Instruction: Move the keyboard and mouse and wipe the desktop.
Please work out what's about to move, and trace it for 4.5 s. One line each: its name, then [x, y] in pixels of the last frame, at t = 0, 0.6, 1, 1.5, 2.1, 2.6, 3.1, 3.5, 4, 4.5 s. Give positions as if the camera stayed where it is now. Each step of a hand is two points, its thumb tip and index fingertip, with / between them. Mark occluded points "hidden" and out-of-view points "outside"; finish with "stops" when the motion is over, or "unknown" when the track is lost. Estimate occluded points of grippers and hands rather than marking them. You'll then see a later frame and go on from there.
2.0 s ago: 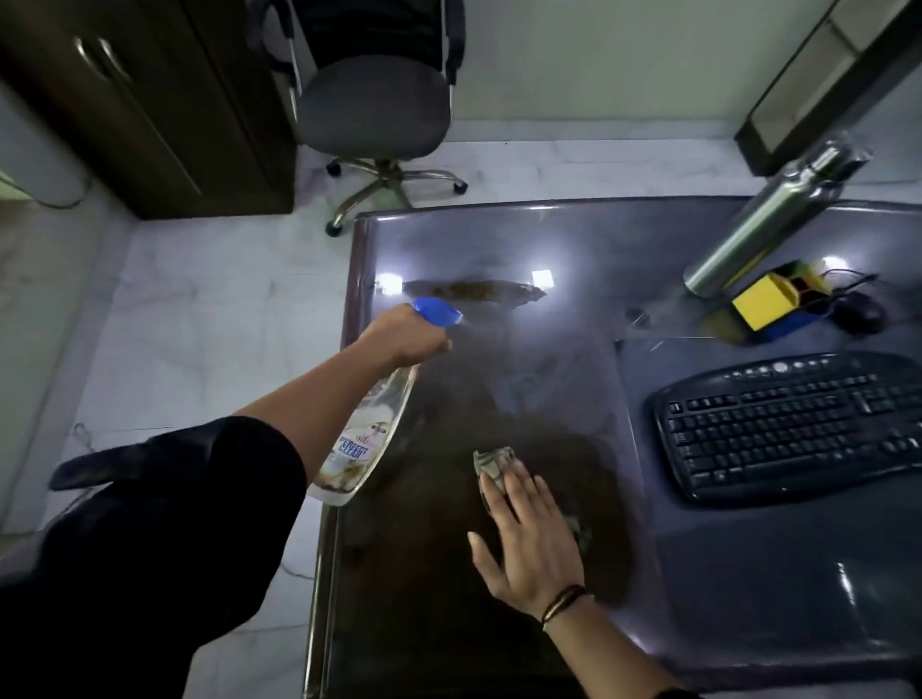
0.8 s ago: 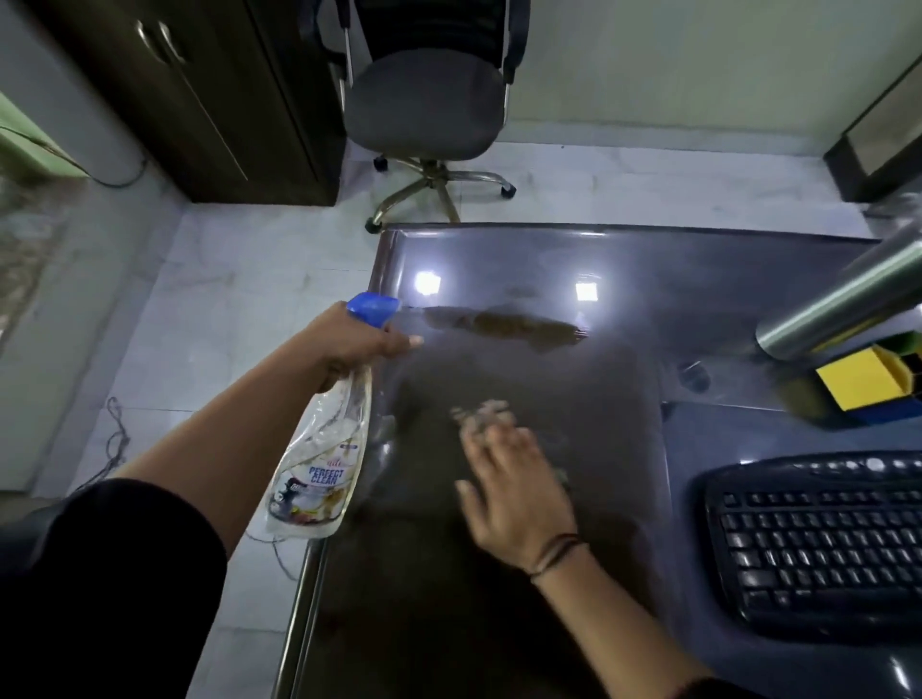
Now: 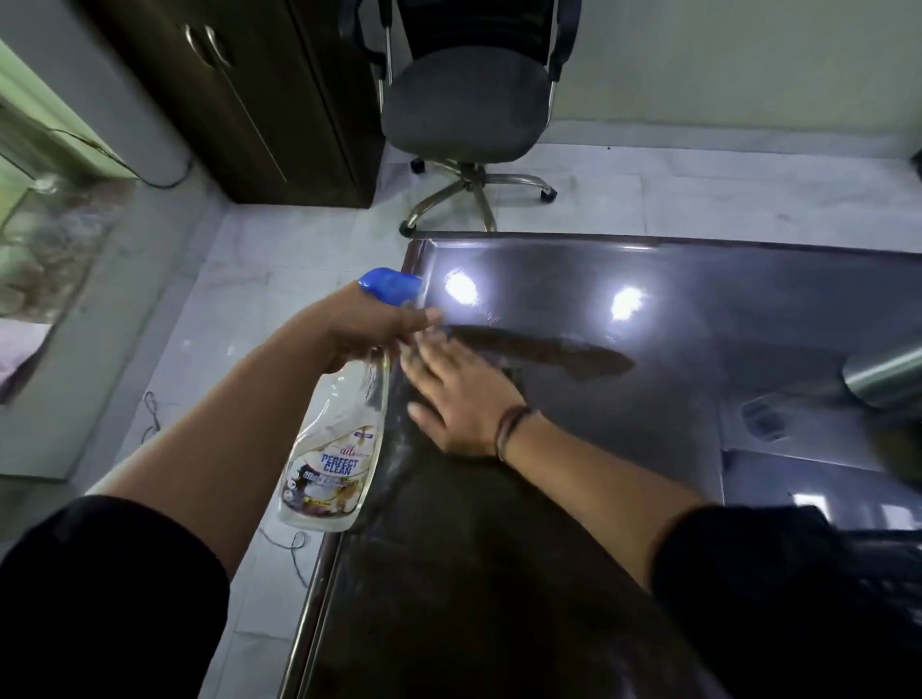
clear spray bottle with blue nozzle: [343, 425] [217, 697] outside outside outside outside outside outside outside [570, 461]
checked cleaning cloth: [432, 340] [367, 567] [365, 500] [588, 588] outside outside outside outside [739, 443] [715, 519]
left hand: [442, 310]/[430, 326] [349, 522]/[311, 522] outside outside outside outside outside outside [632, 572]/[614, 589] [700, 399]/[674, 396]
right hand: [416, 398]/[415, 348] [388, 665]/[352, 586] [344, 591]/[351, 501] [539, 663]/[566, 574] outside outside outside outside [676, 481]/[719, 446] [637, 559]/[694, 519]

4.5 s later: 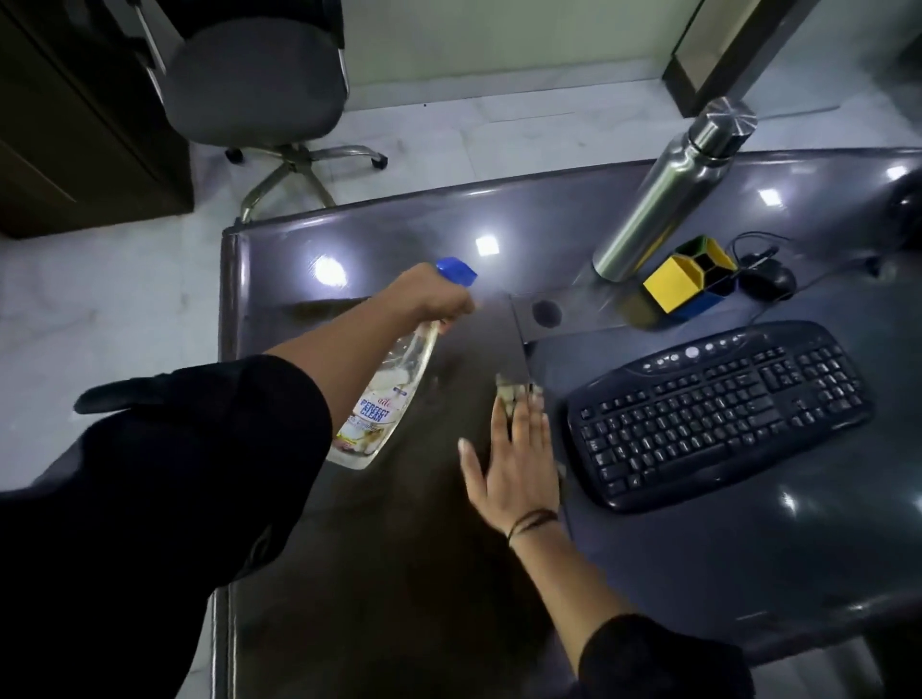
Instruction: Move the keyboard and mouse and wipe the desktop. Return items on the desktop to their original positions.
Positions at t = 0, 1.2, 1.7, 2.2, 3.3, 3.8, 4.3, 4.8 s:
clear spray bottle with blue nozzle: [390, 386] [293, 402] [240, 599] outside outside stops
checked cleaning cloth: [514, 395] [522, 178] [352, 496] [438, 611] outside outside outside outside
left hand: [474, 311]/[457, 314] [342, 280]/[328, 287] [273, 441]/[260, 465] [194, 693]/outside outside outside outside outside
right hand: [466, 442]/[506, 401] [481, 210]/[513, 188] [387, 574]/[353, 510] [481, 676]/[432, 627] outside outside/[459, 646] outside/[434, 672] outside

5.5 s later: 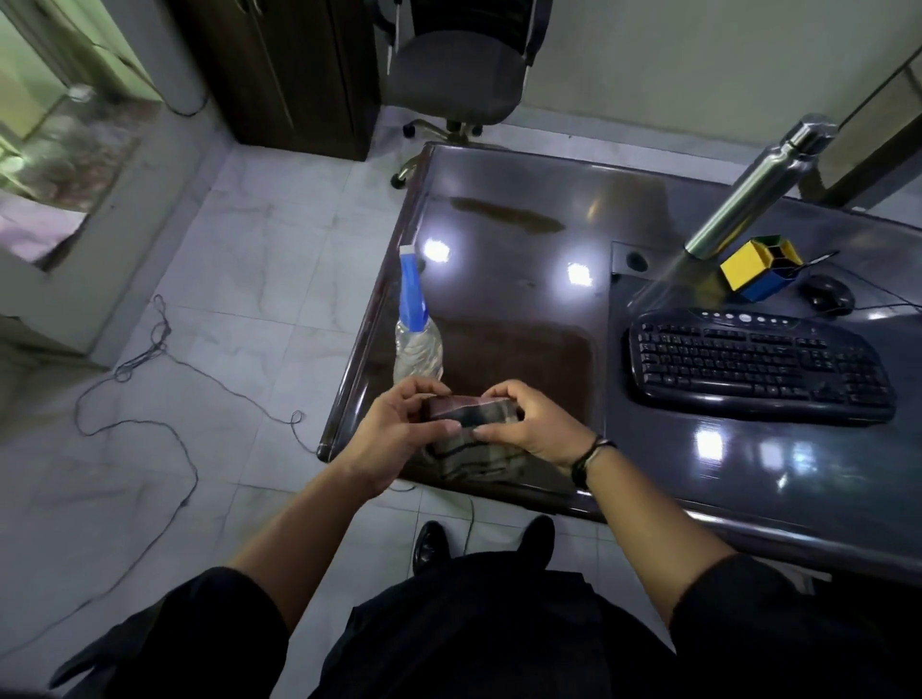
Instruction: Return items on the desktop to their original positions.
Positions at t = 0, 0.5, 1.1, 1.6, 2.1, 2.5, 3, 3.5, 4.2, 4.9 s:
clear spray bottle with blue nozzle: [418, 339] [416, 344] [398, 325] [400, 346] [400, 346] [400, 346] [400, 346] hidden hidden hidden
checked cleaning cloth: [473, 435] [408, 438] [390, 420] [389, 415] [389, 415] [389, 415] hidden hidden hidden hidden
black keyboard: [759, 368] [759, 368] [759, 368] [759, 368] [759, 368] [758, 365] [816, 391] outside outside outside
left hand: [461, 427]/[452, 397] [391, 423]/[369, 400] [369, 403]/[356, 387] [496, 391]/[495, 379] [671, 351]/[649, 342] [680, 345]/[642, 350] [726, 340]/[706, 369] outside/[912, 402] outside [856, 323]/[865, 325]
right hand: [476, 436]/[482, 403] [420, 390]/[438, 316] [380, 347]/[404, 312] [544, 374]/[558, 357] [837, 372]/[850, 372] [870, 368]/[871, 386] outside outside outside [824, 294]/[840, 282]

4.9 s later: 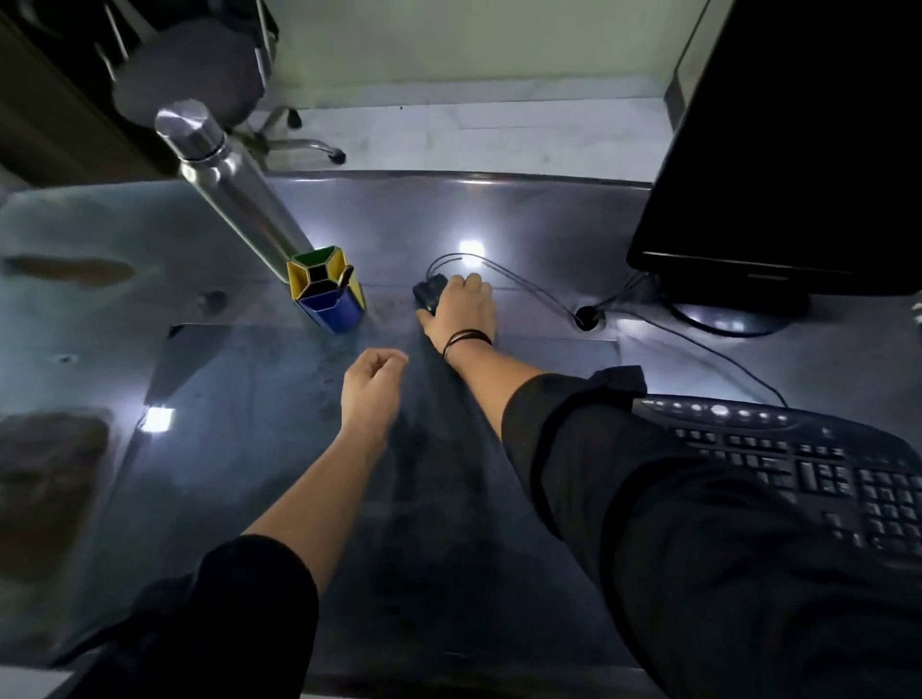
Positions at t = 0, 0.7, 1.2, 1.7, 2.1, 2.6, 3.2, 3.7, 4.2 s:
black wired mouse: [435, 295] [818, 386] [865, 350] [845, 355] stops
yellow, blue and green pen holder: [327, 288] [327, 288] [327, 288] [327, 288] [327, 288] [319, 279] [532, 269] [565, 286] [562, 291]
stainless steel water bottle: [242, 197] [242, 197] [242, 197] [242, 197] [242, 197] [242, 197] [353, 194] [471, 227] [494, 250]
left hand: [399, 358]/[406, 360] [611, 358]/[613, 371] [639, 359]/[651, 362] [523, 351]/[529, 353] [341, 341]/[343, 350] [262, 238]/[203, 225] [391, 229]/[350, 203] [500, 275]/[465, 228] [506, 312]/[477, 251]
right hand: [419, 309]/[454, 286] [807, 412]/[813, 393] [853, 368]/[871, 361] [727, 363]/[749, 347] [427, 346]/[457, 322] [280, 299]/[346, 270] [495, 277]/[561, 270] [524, 304]/[610, 295] [549, 361]/[594, 337]

